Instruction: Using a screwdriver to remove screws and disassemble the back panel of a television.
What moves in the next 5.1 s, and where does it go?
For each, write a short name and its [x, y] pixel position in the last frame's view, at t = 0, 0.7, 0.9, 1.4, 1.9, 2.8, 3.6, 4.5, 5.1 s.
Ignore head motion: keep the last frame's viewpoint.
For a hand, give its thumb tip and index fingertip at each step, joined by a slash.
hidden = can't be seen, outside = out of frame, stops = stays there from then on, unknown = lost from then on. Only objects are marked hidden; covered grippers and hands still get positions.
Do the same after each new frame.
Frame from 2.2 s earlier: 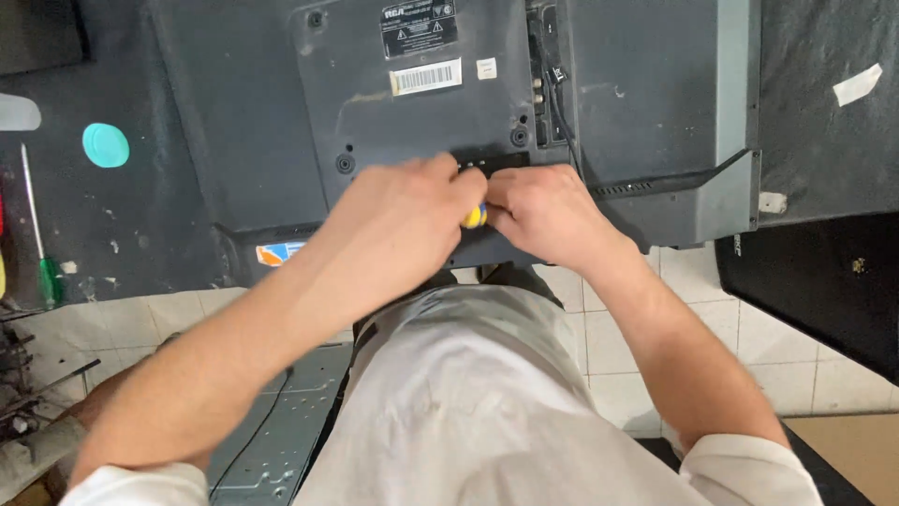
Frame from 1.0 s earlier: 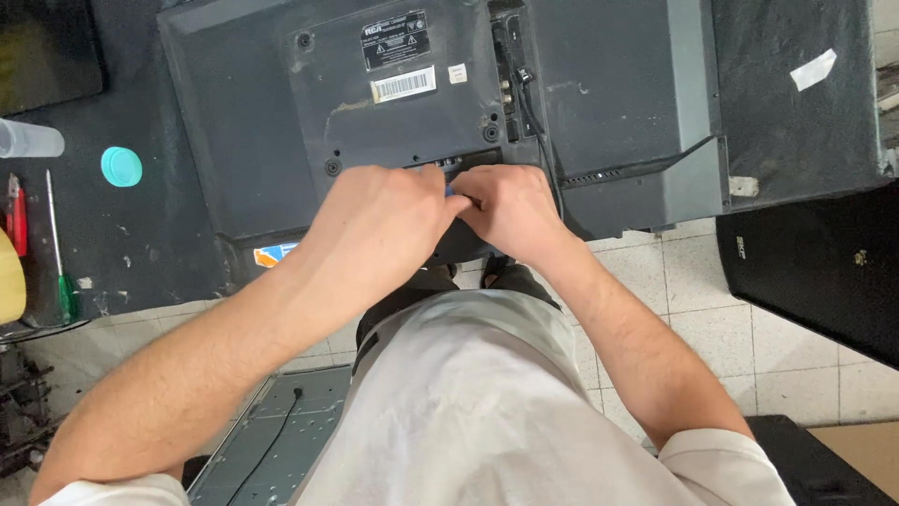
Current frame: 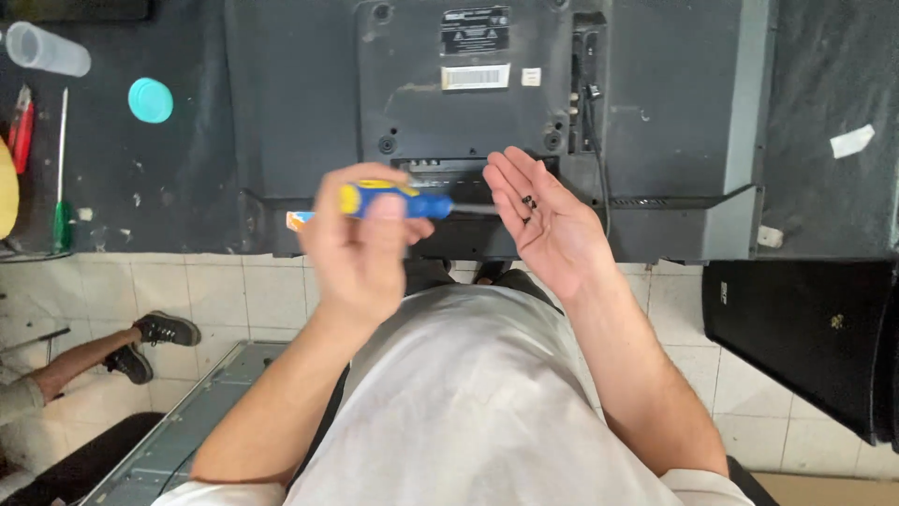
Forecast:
blue and yellow screwdriver: [410, 205] [431, 198] [415, 195] [397, 198] [396, 201] [434, 200] [441, 195] [456, 203] [293, 229]
small black screws: [530, 202] [518, 211] [507, 215] hidden hidden hidden hidden hidden [500, 271]
left hand: [388, 197]/[399, 181] [420, 202]/[420, 176] [399, 200]/[405, 174] [379, 203]/[383, 178] [398, 205]/[391, 182] [437, 220]/[438, 189] [461, 215]/[418, 200] [401, 218]/[421, 228] [243, 187]/[298, 211]
right hand: [539, 166]/[509, 155] [532, 173]/[500, 154] [518, 189]/[490, 176] [494, 198]/[479, 194] [519, 186]/[472, 204] [452, 198]/[438, 193] [448, 201]/[448, 200] [446, 204]/[473, 218] [515, 244]/[513, 216]

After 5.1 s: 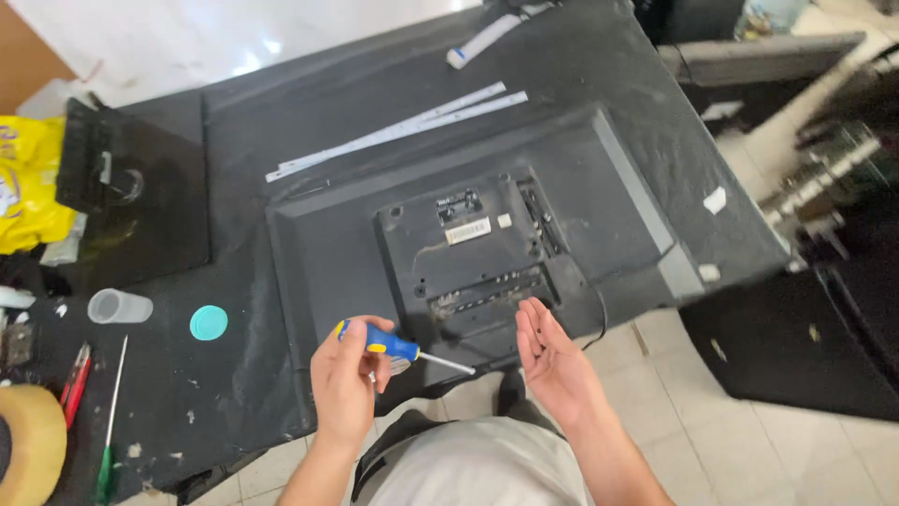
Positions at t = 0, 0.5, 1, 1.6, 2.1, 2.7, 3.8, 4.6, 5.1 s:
blue and yellow screwdriver: [393, 346] [375, 399] [399, 416] [510, 431] [534, 382] [570, 342] [574, 348] stops
small black screws: [542, 346] [461, 411] [480, 413] [550, 408] [562, 400] hidden hidden hidden hidden
left hand: [357, 322]/[391, 334] [363, 401]/[372, 388] [392, 422]/[399, 406] [512, 440]/[511, 418] [532, 385]/[536, 375] [587, 345]/[571, 334] [570, 368]/[572, 341] [567, 351]/[564, 353] [578, 343]/[559, 322]
right hand: [546, 317]/[534, 303] [473, 376]/[461, 359] [487, 373]/[471, 363] [555, 367]/[532, 361] [586, 365]/[553, 353] [624, 400]/[597, 400] [551, 346]/[563, 358] [560, 341]/[572, 360] [562, 339]/[580, 364]

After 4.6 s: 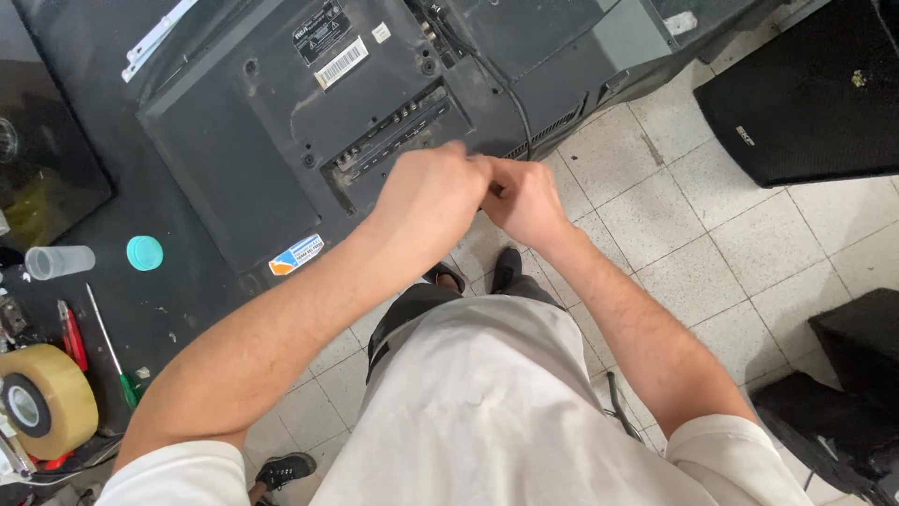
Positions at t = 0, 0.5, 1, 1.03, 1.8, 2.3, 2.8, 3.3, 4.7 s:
blue and yellow screwdriver: [490, 184] [490, 185] [480, 171] [487, 177] [481, 177] [482, 179] [444, 181] [395, 243] [364, 248]
left hand: [470, 188]/[464, 191] [483, 175]/[458, 155] [472, 202]/[470, 169] [475, 200]/[470, 161] [464, 189]/[456, 169] [464, 182]/[457, 172] [439, 190]/[443, 174] [384, 229]/[392, 215] [381, 247]/[365, 234]
right hand: [480, 177]/[493, 196] [478, 175]/[498, 199] [477, 177]/[490, 194] [477, 177]/[491, 195] [477, 180]/[479, 190] [475, 180]/[486, 197] [588, 226]/[570, 219] [549, 243]/[546, 227] [481, 238]/[450, 263]

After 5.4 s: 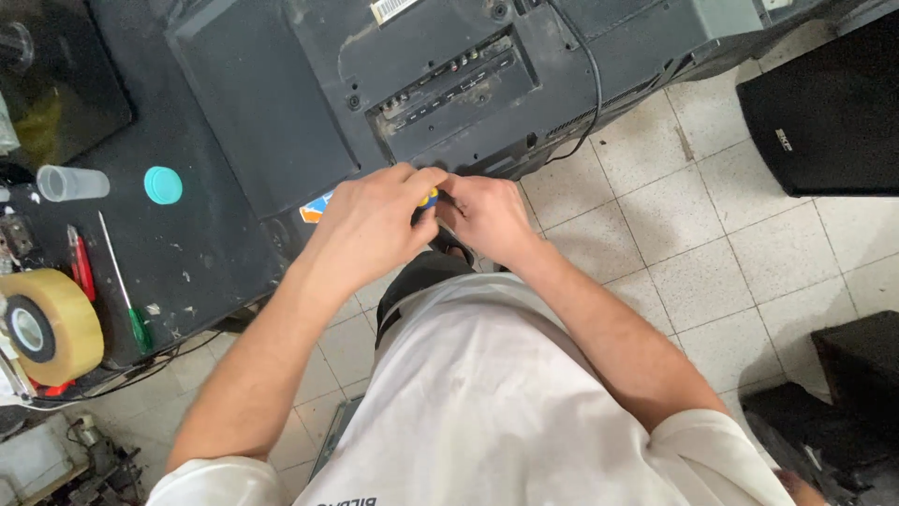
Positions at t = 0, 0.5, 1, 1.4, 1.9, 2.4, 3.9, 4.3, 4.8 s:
blue and yellow screwdriver: [428, 198] [427, 189] [426, 187] [431, 191] [430, 184] [435, 191] [440, 189] [423, 184] [309, 291]
left hand: [439, 210]/[437, 184] [436, 200]/[406, 190] [446, 218]/[419, 169] [429, 198]/[404, 199] [428, 211]/[424, 176] [435, 207]/[422, 164] [429, 204]/[428, 187] [420, 214]/[434, 200] [305, 303]/[291, 275]
right hand: [439, 198]/[434, 189] [436, 183]/[441, 193] [440, 198]/[424, 172] [422, 192]/[424, 184] [428, 185]/[430, 195] [434, 199]/[444, 205] [435, 194]/[440, 200] [494, 191]/[486, 177] [577, 289]/[572, 273]

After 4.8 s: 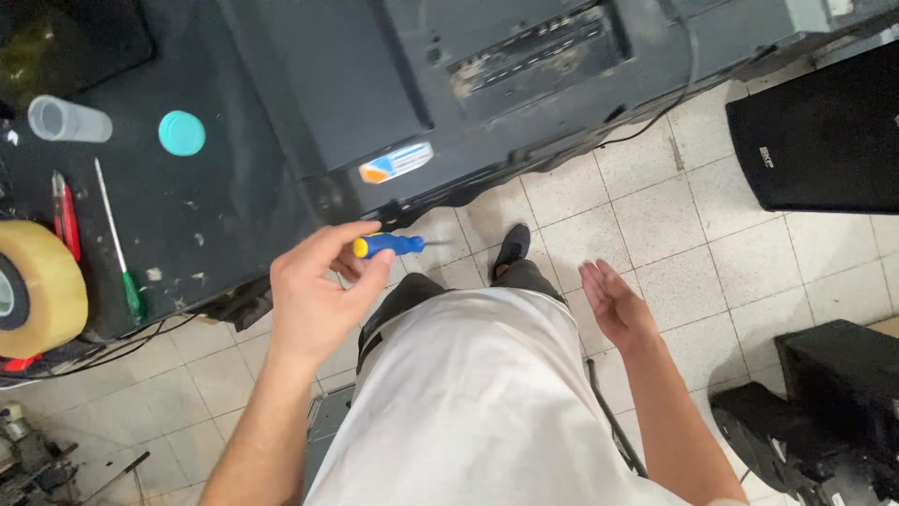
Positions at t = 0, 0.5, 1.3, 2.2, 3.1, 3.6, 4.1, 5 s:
blue and yellow screwdriver: [393, 246] [266, 307] [315, 329] [363, 225] [383, 220] [383, 224] [386, 201] [392, 199]
left hand: [388, 259]/[377, 227] [217, 295]/[246, 284] [324, 324]/[297, 310] [384, 222]/[364, 208] [402, 222]/[385, 202] [402, 225]/[385, 206] [389, 219]/[389, 194] [417, 193]/[372, 200]
right hand: [610, 275]/[602, 261] [427, 279]/[420, 271] [394, 297]/[387, 291] [444, 259]/[447, 228] [458, 258]/[453, 242] [457, 259]/[453, 244] [400, 212]/[392, 204] [407, 209]/[412, 200]

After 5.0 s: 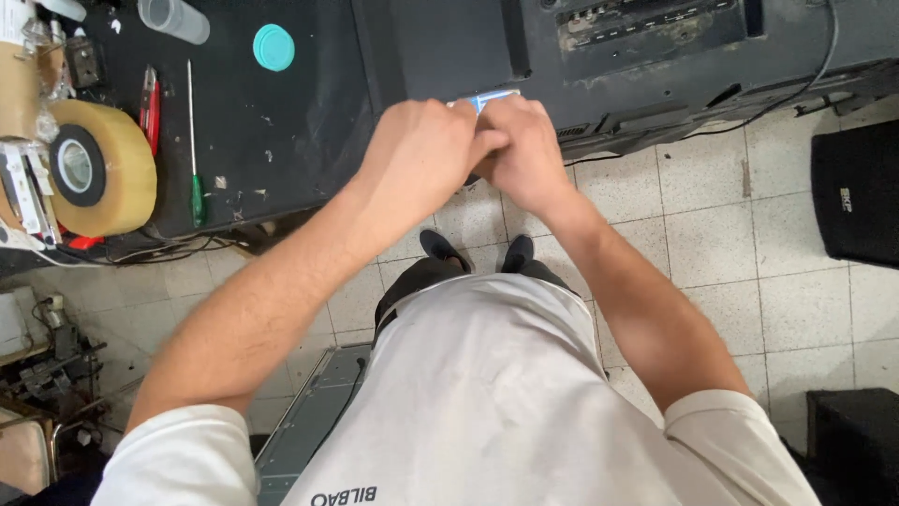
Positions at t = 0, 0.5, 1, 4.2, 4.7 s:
blue and yellow screwdriver: [473, 141] [484, 145] [484, 148] [176, 165] [173, 163]
left hand: [503, 137]/[454, 138] [483, 152]/[462, 147] [484, 155]/[457, 154] [203, 183]/[208, 196] [298, 383]/[304, 361]
right hand: [484, 156]/[493, 146] [475, 157]/[485, 157] [476, 162]/[475, 147] unknown

